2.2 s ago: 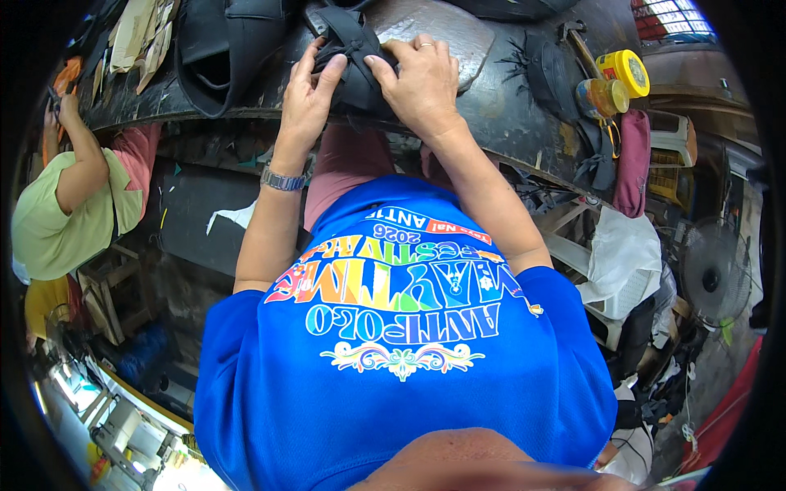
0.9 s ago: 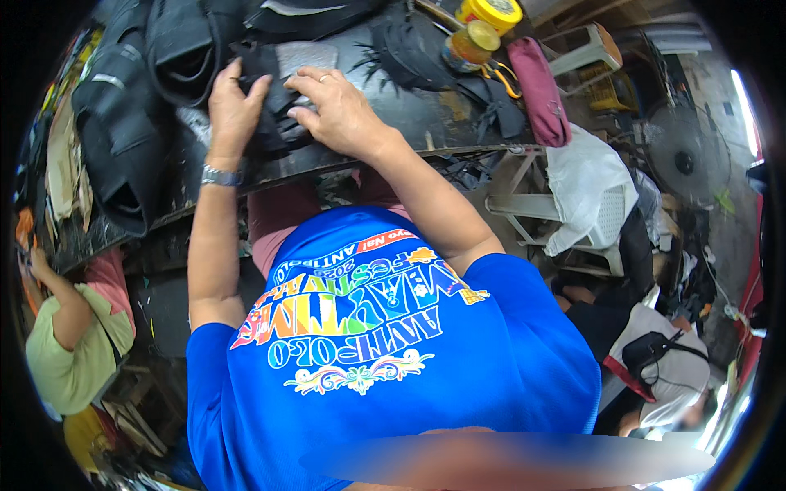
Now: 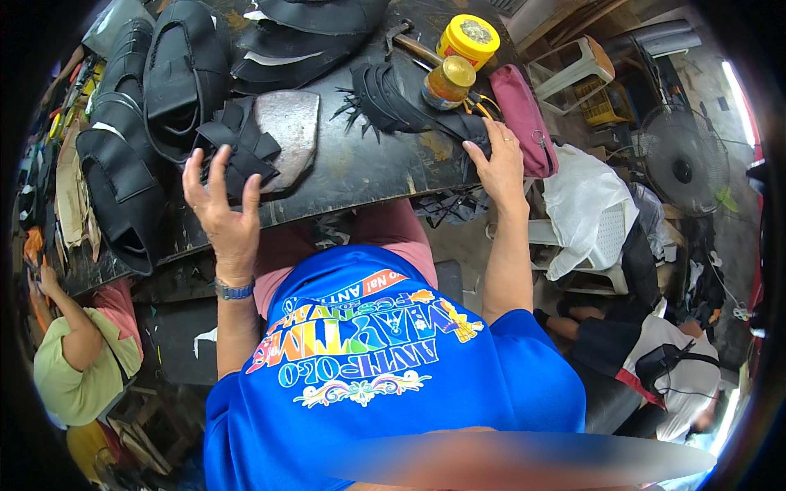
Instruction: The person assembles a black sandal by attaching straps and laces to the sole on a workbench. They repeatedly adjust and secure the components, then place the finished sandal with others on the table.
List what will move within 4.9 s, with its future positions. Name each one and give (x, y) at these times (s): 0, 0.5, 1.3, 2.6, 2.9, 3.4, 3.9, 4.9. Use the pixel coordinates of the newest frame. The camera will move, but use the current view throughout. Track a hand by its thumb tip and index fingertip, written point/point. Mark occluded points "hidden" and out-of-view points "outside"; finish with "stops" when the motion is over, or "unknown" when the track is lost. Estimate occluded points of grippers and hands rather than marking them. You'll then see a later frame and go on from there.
left hand: (252, 174)/(224, 147) (318, 166)/(325, 151) (350, 162)/(352, 144) (243, 215)/(240, 203) (225, 202)/(218, 187) (200, 172)/(194, 153) (165, 168)/(156, 153) (117, 102)/(127, 103)
right hand: (467, 144)/(487, 121) (420, 32)/(410, 6) (446, 42)/(471, 16) outside (178, 4)/(183, 1) (196, 41)/(205, 45) (188, 34)/(190, 26) (175, 38)/(181, 46)

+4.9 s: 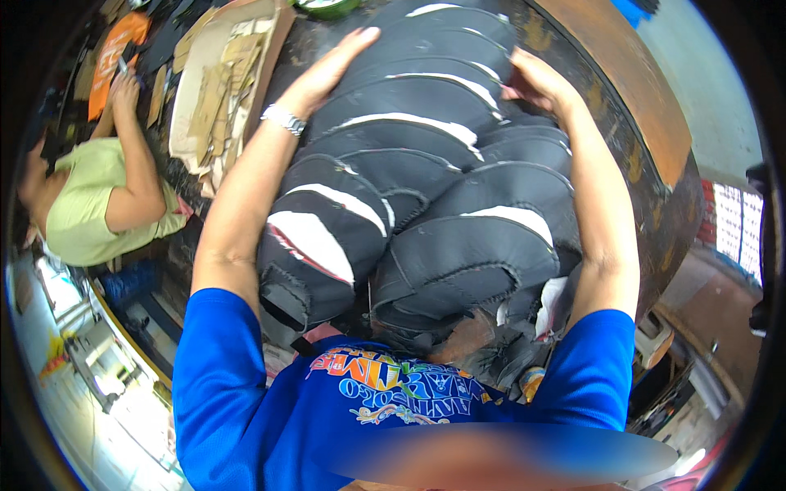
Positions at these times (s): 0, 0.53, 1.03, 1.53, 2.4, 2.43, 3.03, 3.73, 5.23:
glass jar of amber glue: (533, 384) (533, 384) (533, 384) (533, 384) (600, 365) (599, 359) (540, 302) (574, 279) (577, 307)
gold jar lid: (543, 397) (543, 397) (543, 397) (543, 397) (614, 389) (616, 382) (569, 303) hidden (616, 321)
black shoe upper: (570, 303) (570, 303) (570, 303) (570, 303) (570, 303) (570, 303) (570, 303) (570, 303) (702, 227)
left hand: (357, 36)/(366, 33) (284, 55)/(303, 44) (325, 293)/(319, 206) (359, 238)/(385, 209) (436, 357)/(462, 319) (462, 354)/(501, 323) (521, 315)/(554, 287) (553, 302)/(593, 261) (539, 275)/(557, 274)
right hand: (492, 47)/(482, 45) (522, 64)/(514, 66) (565, 93)/(568, 111) (627, 316)/(630, 317) (595, 372)/(618, 369) (593, 365)/(615, 359) (552, 298)/(570, 288) (640, 315)/(656, 308) (703, 252)/(713, 254)

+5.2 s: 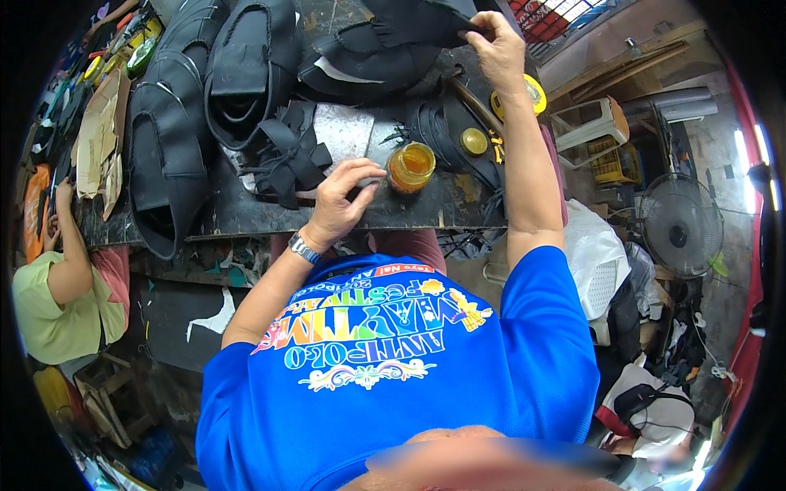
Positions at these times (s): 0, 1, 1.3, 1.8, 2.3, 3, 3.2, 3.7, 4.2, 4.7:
gold jar lid: (474, 141) (474, 141) (474, 141) (474, 141) (474, 141) (474, 141) (474, 141) (474, 141) (474, 141) (413, 144)
black shoe upper: (415, 22) (305, 168) (303, 167) (309, 173) (294, 171) (311, 65) (347, 31) (374, 34) (351, 54) (351, 54)
left hand: (373, 186)/(379, 170) (293, 198)/(304, 176) (286, 196)/(301, 175) (274, 187)/(303, 174) (255, 209)/(282, 185) (328, 122)/(338, 85) (373, 133)/(356, 79) (400, 194)/(394, 133) (400, 189)/(392, 140) (404, 184)/(391, 136)
right hand: (462, 30)/(469, 19) (431, 149)/(423, 144) (443, 152)/(438, 141) (441, 162)/(438, 147) (446, 167)/(451, 148) (413, 123)/(415, 89) (455, 42)/(452, 23) (450, 24)/(443, 17) (449, 96)/(456, 76) (423, 155)/(414, 125)

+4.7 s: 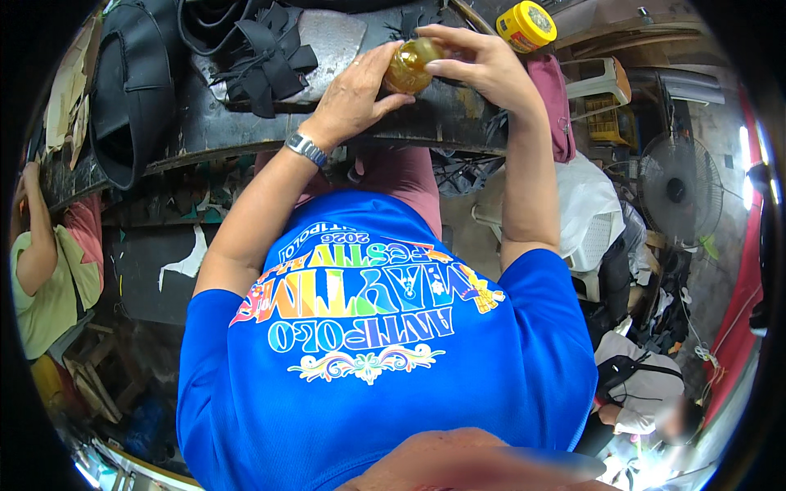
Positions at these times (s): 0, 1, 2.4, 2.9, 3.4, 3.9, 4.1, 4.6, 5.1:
glass jar of amber glue: (409, 69) hidden (407, 42) stops
gold jar lid: (425, 52) hidden (415, 27) stops
left hand: (408, 98)/(398, 43) (415, 70)/(393, 35) (257, 251)/(250, 248) (265, 240)/(256, 239) (253, 240)/(244, 232) (241, 239)/(232, 233) stops
right hand: (435, 65)/(426, 33) (391, 29)/(396, 19) (351, 151)/(333, 121) (380, 171)/(352, 151) (393, 163)/(363, 148) (390, 155)/(360, 140) (384, 153)/(353, 139) (379, 154)/(341, 144) (382, 162)/(352, 152)

